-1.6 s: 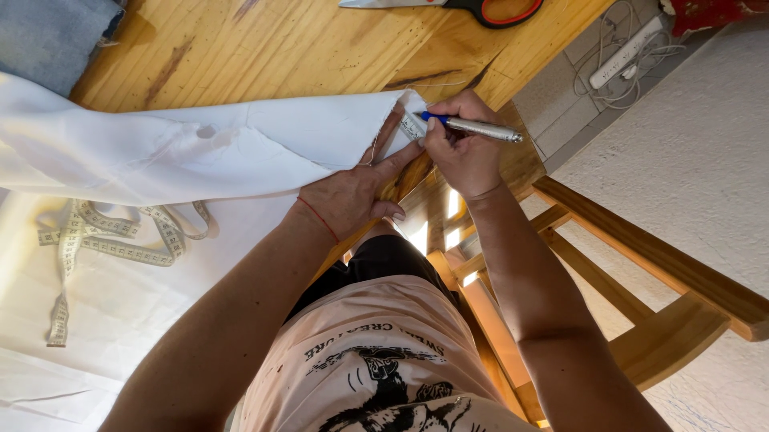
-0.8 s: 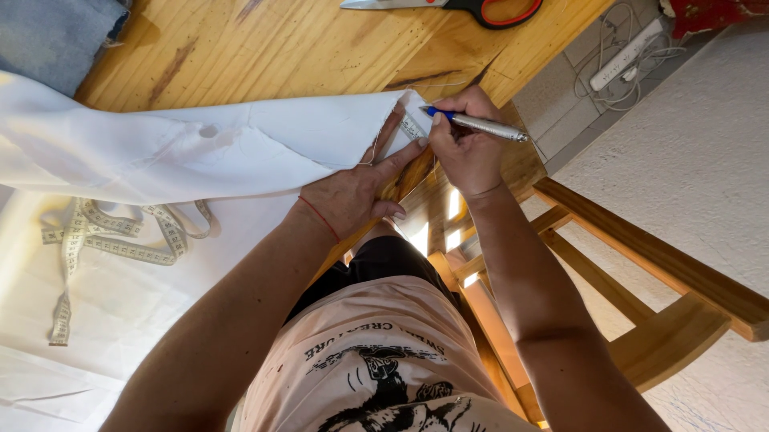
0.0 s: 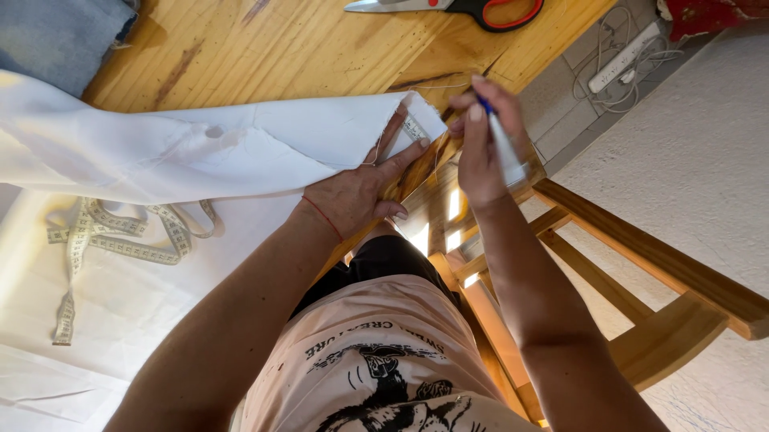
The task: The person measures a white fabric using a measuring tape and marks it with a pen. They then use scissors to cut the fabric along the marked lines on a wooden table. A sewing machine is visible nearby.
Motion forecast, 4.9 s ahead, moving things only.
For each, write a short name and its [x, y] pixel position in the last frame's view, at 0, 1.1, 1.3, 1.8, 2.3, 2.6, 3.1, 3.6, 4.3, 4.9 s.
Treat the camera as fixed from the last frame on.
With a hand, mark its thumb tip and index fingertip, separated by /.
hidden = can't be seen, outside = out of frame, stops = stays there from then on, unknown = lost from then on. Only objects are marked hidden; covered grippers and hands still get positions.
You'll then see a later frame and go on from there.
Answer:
white fabric: [183, 180] [172, 185] [226, 202] [144, 137] [221, 160] stops
measuring tape: [120, 240] [347, 115] [200, 175] [206, 87] [208, 90] [205, 112] [198, 115] [200, 114] [201, 114] [204, 118]
blue and silver pen: [499, 138] [436, 180] [439, 180] [445, 176] [463, 183] [456, 211] [422, 227] [412, 223] stops
left hand: [419, 221]/[433, 131] [340, 165]/[336, 145] [213, 57]/[234, 58] [373, 106]/[392, 94] [391, 112]/[405, 121] [379, 154]/[376, 156] [388, 161]/[375, 155] [386, 161]/[375, 155] [387, 159]/[377, 149] [352, 137]/[369, 139]
right hand: [462, 110]/[465, 97] [406, 165]/[417, 157] [414, 164]/[421, 157] [416, 162]/[427, 153] [431, 166]/[453, 158] [427, 193]/[435, 186] [411, 210]/[402, 211] [404, 214]/[393, 204] [404, 207]/[393, 200] [408, 208]/[396, 204]

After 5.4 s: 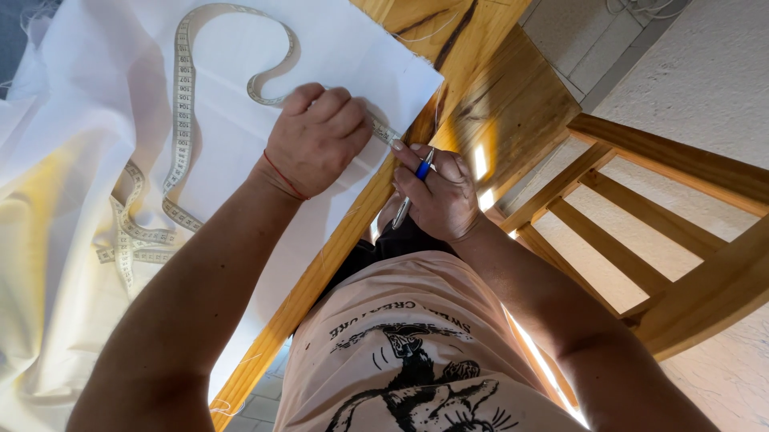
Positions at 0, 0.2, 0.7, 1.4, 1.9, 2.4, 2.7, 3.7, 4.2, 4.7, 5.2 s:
blue and silver pen: [413, 188] [415, 189] [414, 189] [418, 192] [426, 175] [426, 175] [427, 175] [424, 129] [436, 135] [426, 132] [427, 130]
left hand: [366, 121]/[361, 126] [371, 135]/[369, 126] [379, 181]/[388, 132] [378, 196]/[389, 134] [375, 196]/[388, 136] stops
right hand: [398, 178]/[396, 173] [396, 177]/[396, 174] [394, 178]/[394, 174] [398, 182]/[396, 174] [402, 166]/[402, 157] [404, 163]/[403, 156] [405, 163]/[404, 156] [409, 131]/[397, 63] [392, 123]/[392, 116] [386, 123]/[385, 115] [387, 120]/[385, 113]

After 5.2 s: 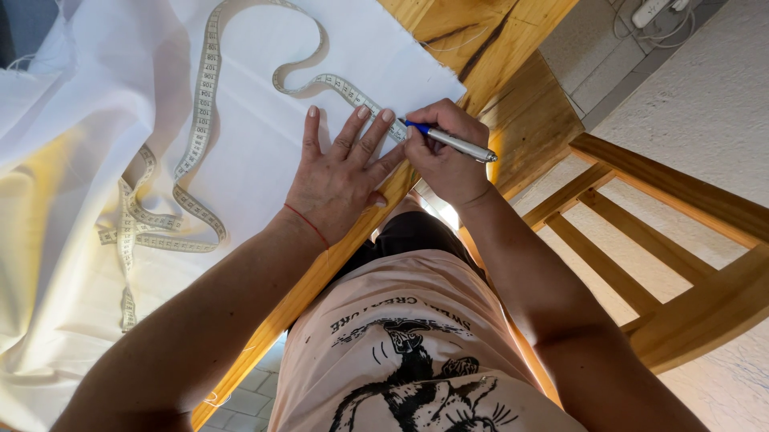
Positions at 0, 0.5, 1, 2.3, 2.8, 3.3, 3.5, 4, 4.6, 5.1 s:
measuring tape: [202, 120] [202, 120] [205, 130] [192, 182] [215, 153] [237, 126] [184, 133] [182, 183] [170, 158] [153, 164]
blue and silver pen: [449, 139] [452, 139] [452, 174] hidden hidden hidden [433, 58] outside outside outside
left hand: [385, 200]/[409, 139] [385, 200]/[411, 141] [392, 187]/[402, 133] [292, 149]/[288, 138] unknown
right hand: [411, 126]/[411, 119] [415, 123]/[415, 115] [425, 155]/[426, 127] unknown

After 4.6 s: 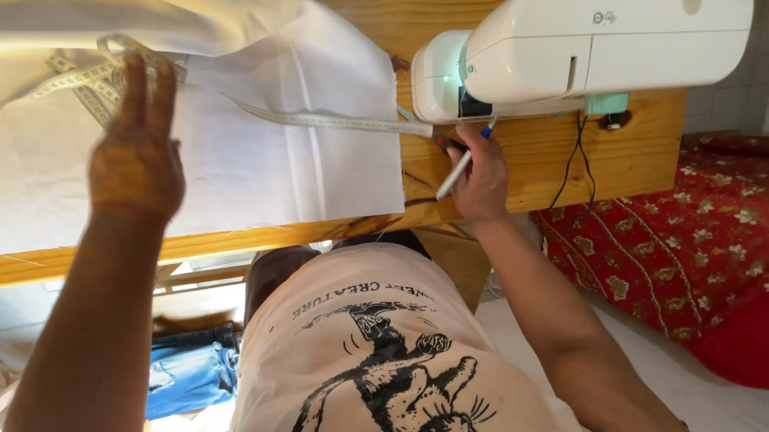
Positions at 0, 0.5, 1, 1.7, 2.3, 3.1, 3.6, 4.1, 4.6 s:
white fabric: [210, 132] [210, 132] [155, 167] [95, 180] [221, 159] [312, 167] [312, 163] [311, 161] [308, 157]
measuring tape: [180, 86] [322, 138] stops
blue and silver pen: [464, 162] [494, 145] [485, 155] [472, 171] stops
red and black scissors: [437, 138] [437, 138] [420, 155] [397, 240] [392, 256] [416, 275] [394, 275] [378, 279] [375, 280]
left hand: [178, 144]/[170, 81] [177, 205]/[96, 168] [98, 190]/outside [81, 195]/outside [289, 247]/[287, 254] [359, 224]/[367, 230] [365, 218]/[365, 216] stops
right hand: [455, 152]/[463, 131] [507, 156]/[526, 160] [470, 168]/[470, 147] [465, 243]/[473, 237] [464, 234]/[464, 235] [464, 230]/[470, 221] [439, 229]/[445, 224] [428, 234]/[439, 225] [426, 235]/[440, 223]

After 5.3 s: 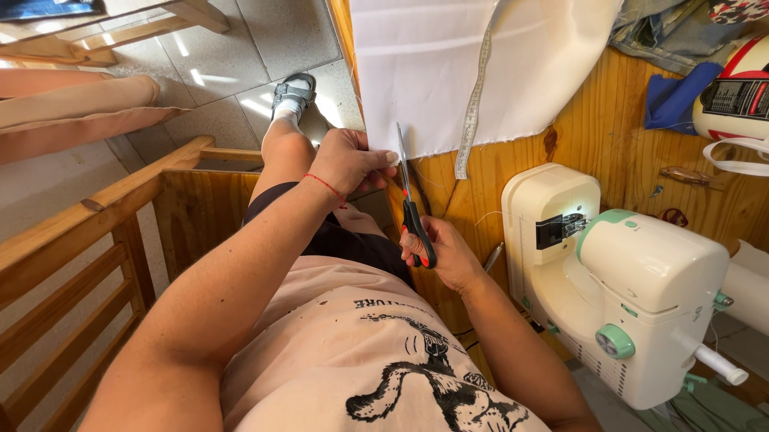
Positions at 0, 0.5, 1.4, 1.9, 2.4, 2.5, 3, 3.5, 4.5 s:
red and black scissors: [407, 200] [407, 200] [406, 190] [405, 188] stops
right hand: [396, 234]/[410, 244] [395, 234]/[407, 241] [393, 224]/[409, 235] [390, 222]/[405, 233] stops

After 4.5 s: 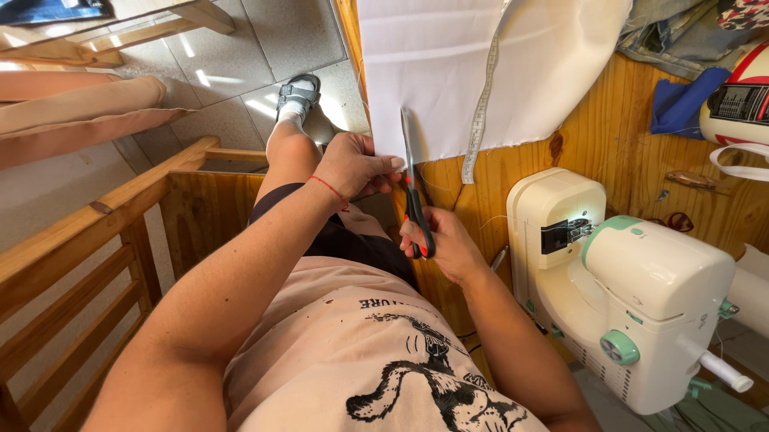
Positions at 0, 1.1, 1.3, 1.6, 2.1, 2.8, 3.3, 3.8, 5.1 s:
white fabric: [463, 74] [476, 29] [473, 29] [476, 30] [461, 45] [499, 41] [484, 54] [480, 58] [480, 64]
red and black scissors: [411, 188] [437, 126] [404, 130] [389, 153] [492, 71] [492, 65] [504, 65] stops
left hand: [401, 164]/[397, 163] [369, 51]/[374, 63] [354, 45]/[354, 51] [377, 55]/[403, 49] [357, 121]/[400, 91] [415, 22]/outside [411, 70]/[400, 56] [396, 88]/[393, 65] [395, 66]/[390, 65]
right hand: [398, 223]/[407, 233] [410, 130]/[432, 94] [397, 132]/[407, 96] [408, 139]/[418, 116] [496, 121]/[516, 103] [464, 91]/[523, 56] [402, 139]/[407, 111] [397, 140]/[398, 113] [397, 142]/[396, 113]

